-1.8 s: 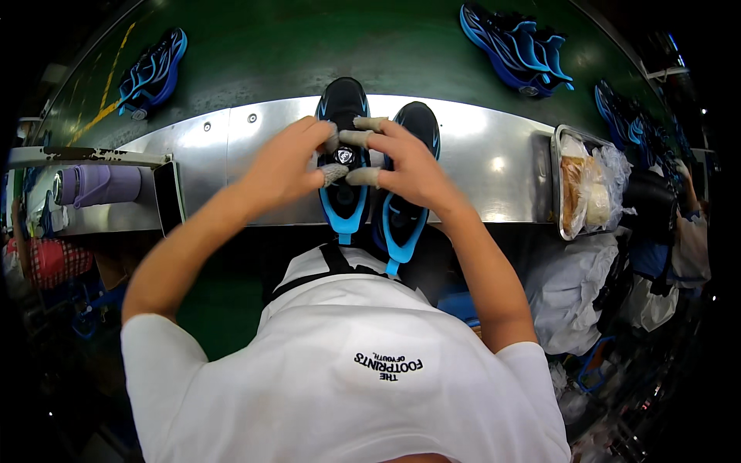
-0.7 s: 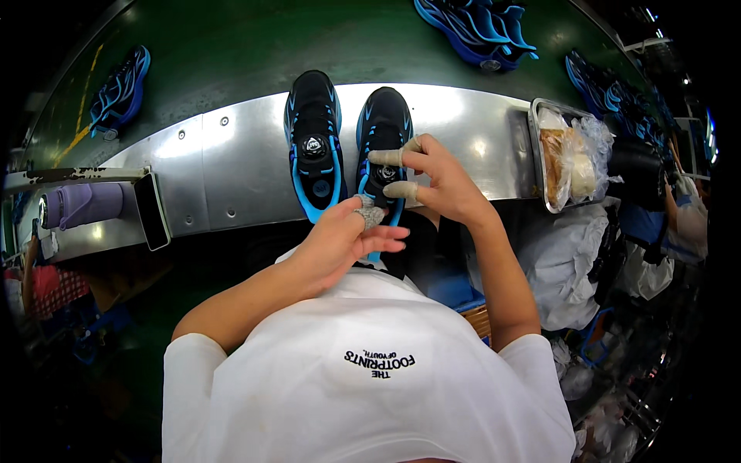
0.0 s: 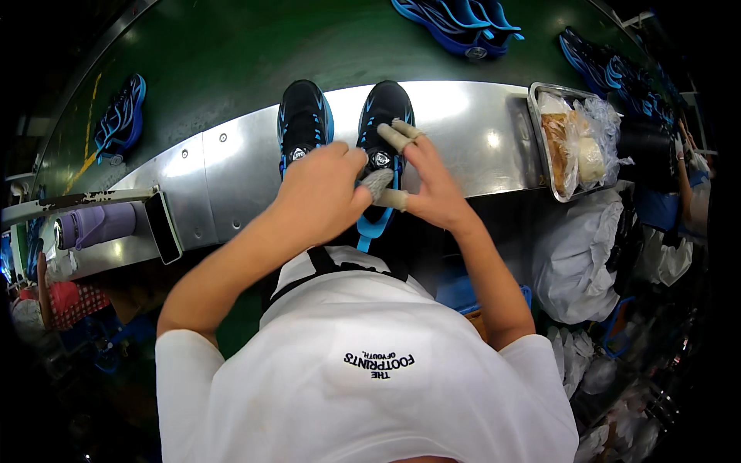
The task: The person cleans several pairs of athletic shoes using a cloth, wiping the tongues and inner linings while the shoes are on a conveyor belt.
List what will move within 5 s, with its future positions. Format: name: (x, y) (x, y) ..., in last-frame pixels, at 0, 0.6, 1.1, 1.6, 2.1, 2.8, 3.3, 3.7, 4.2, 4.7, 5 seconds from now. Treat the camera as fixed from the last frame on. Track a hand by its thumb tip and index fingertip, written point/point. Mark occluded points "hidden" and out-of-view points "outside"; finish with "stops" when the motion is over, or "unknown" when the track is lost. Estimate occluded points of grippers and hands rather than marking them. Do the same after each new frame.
black and blue athletic shoe: (303, 145) (303, 145) (303, 145) (303, 145) (303, 145) (257, 85) (172, 75) stops
black and blue athletic shoe: (382, 157) (387, 160) (381, 161) (376, 158) (368, 156) (307, 89) (207, 53) stops
black and blue athletic shoe: (449, 23) (449, 23) (449, 23) (449, 23) (449, 23) (449, 23) (398, 7) (319, 76) (272, 161) stops
black and blue athletic shoe: (492, 20) (492, 20) (492, 20) (492, 20) (492, 20) (492, 20) outside (370, 62) (272, 156) (300, 154) (307, 144)
left hand: (362, 188)/(362, 173) (369, 179)/(372, 158) (358, 183)/(381, 162) (361, 223)/(366, 210) (372, 227)/(395, 216) (289, 143)/(297, 116) (276, 149)/(278, 127) (319, 160)/(304, 132) (299, 151)/(299, 116) (311, 172)/(308, 142) (311, 193)/(321, 161)
right hand: (378, 201)/(385, 132) (367, 192)/(378, 134) (368, 191)/(374, 137) (374, 184)/(367, 151) (374, 175)/(375, 150) (435, 140)/(425, 133) (442, 45)/(446, 17) (382, 118)/(396, 102) (384, 159)/(369, 119) (378, 157)/(364, 128) (392, 162)/(371, 132)

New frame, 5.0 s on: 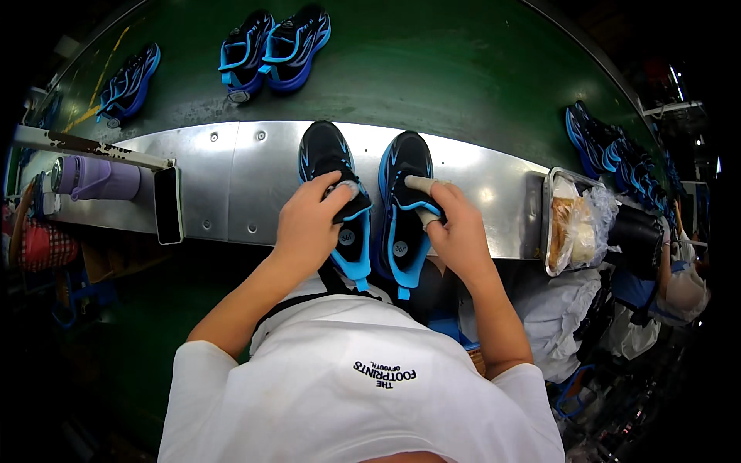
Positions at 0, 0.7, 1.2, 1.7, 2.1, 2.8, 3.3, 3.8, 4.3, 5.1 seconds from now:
black and blue athletic shoe: (338, 200) (341, 220) (338, 220) (334, 198) (333, 200) (326, 203) stops
black and blue athletic shoe: (406, 208) (401, 216) (397, 220) (387, 205) (391, 203) (381, 207) (386, 210) (387, 208) (386, 209) (378, 213)
left hand: (333, 223)/(354, 196) (348, 254)/(362, 237) (370, 260)/(366, 225) (361, 211)/(352, 176) (345, 229)/(344, 190) (336, 217)/(340, 196) (328, 218)/(338, 196) (331, 218)/(337, 192) (330, 215)/(337, 191) (335, 213)/(342, 186)
right hand: (422, 216)/(412, 184) (413, 237)/(400, 198) (399, 226)/(385, 193) (395, 208)/(382, 183) (381, 222)/(377, 198) (392, 228)/(382, 202) (395, 222)/(388, 201) (394, 215)/(390, 187) (392, 215)/(391, 188) (393, 221)/(391, 193)

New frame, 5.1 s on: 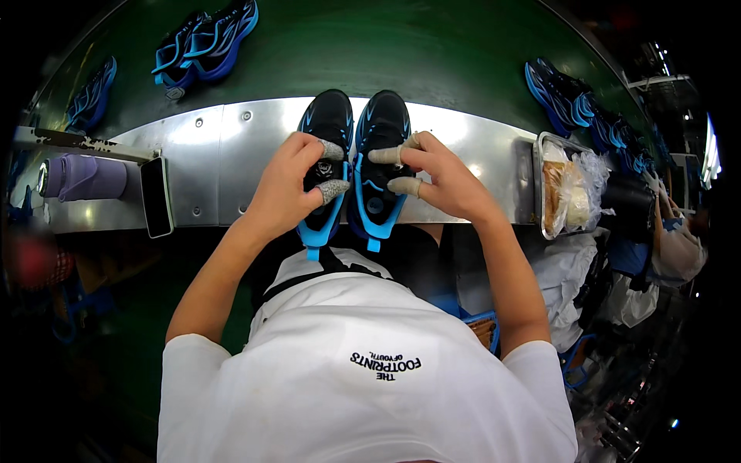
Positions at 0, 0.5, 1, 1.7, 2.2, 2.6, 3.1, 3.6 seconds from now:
left hand: (331, 180)/(337, 152) (350, 191)/(352, 181) (385, 192)/(396, 189) (383, 198)/(396, 194) (386, 196)/(398, 191) (386, 197)/(398, 193) (334, 184)/(337, 159) (337, 190)/(334, 160)
right hand: (390, 183)/(386, 156) (391, 183)/(383, 157) (386, 180)/(380, 155) (392, 186)/(384, 160) (388, 184)/(382, 157) (386, 178)/(383, 153) (405, 153)/(399, 142) (409, 150)/(398, 142)

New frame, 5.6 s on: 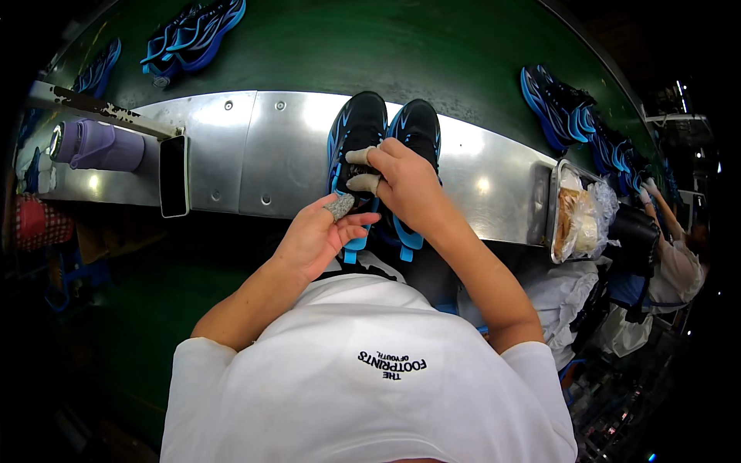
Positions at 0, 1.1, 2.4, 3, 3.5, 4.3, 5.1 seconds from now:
black and blue athletic shoe: (357, 171) (316, 44) (262, 28) stops
black and blue athletic shoe: (413, 168) (357, 48) (310, 24) stops
black and blue athletic shoe: (545, 106) (545, 106) (384, 144) (378, 168) (377, 182) stops
black and blue athletic shoe: (571, 110) (571, 110) (451, 135) (446, 176) (448, 172) (442, 185) (446, 184)
left hand: (344, 198)/(361, 194) (305, 21)/(315, 27) (423, 161)/(399, 116) (376, 169)/(392, 141) (374, 220)/(386, 215) (382, 209)/(381, 190) (372, 201)/(379, 184)
right hand: (362, 180)/(352, 156) (479, 166)/(473, 155) (418, 185)/(434, 180) (437, 178)/(435, 140) (441, 220)/(425, 193) (421, 220)/(417, 195) (439, 213)/(426, 189)

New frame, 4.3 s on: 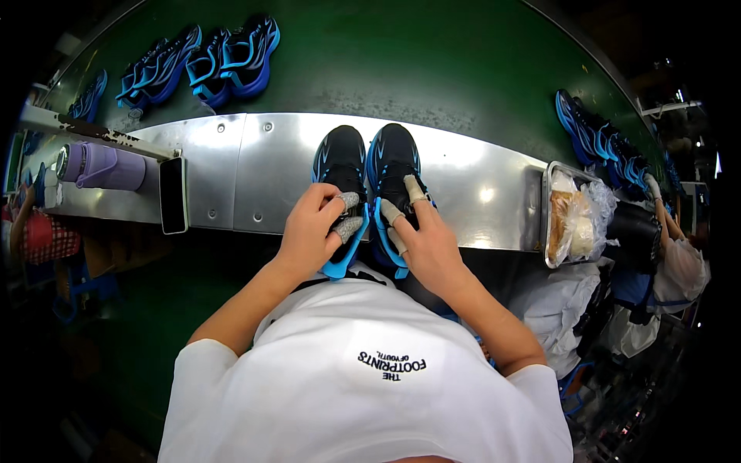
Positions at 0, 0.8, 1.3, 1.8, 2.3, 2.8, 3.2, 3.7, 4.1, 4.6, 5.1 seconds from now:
black and blue athletic shoe: (396, 197) (397, 196) (397, 196) (400, 197) (405, 198) (411, 200) (414, 201) (415, 202) stops
left hand: (353, 222)/(350, 203) (343, 214)/(349, 197) (355, 210)/(351, 193) (344, 215)/(350, 195) (341, 219)/(342, 196) (345, 216)/(351, 187) (345, 214)/(349, 192) (336, 217)/(347, 190) (401, 237)/(415, 229) (405, 231)/(416, 226) (406, 228)/(416, 222)
right hand: (394, 231)/(387, 205) (411, 223)/(395, 199) (410, 225)/(396, 207) (403, 224)/(390, 190) (403, 212)/(396, 177) (402, 227)/(394, 188) (402, 224)/(395, 184) (403, 217)/(397, 178) (410, 213)/(403, 171) (411, 217)/(403, 182) (403, 218)/(399, 183)

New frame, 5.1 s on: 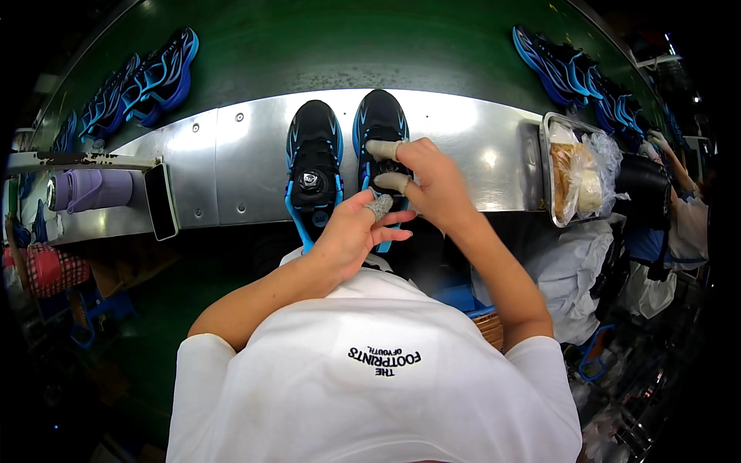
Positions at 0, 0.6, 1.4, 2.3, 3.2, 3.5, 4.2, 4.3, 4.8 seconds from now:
left hand: (388, 200)/(400, 192) (385, 202)/(399, 195) (386, 178)/(377, 160) (376, 215)/(377, 204) (323, 203)/(336, 179) (325, 202)/(327, 168) (324, 199)/(330, 163) (330, 193)/(327, 161) (330, 194)/(324, 158)
right hand: (383, 190)/(372, 153) (388, 179)/(377, 149) (375, 202)/(390, 136) (395, 192)/(391, 154) (402, 155)/(397, 136) (382, 133)/(373, 117) (341, 138)/(330, 127) stops

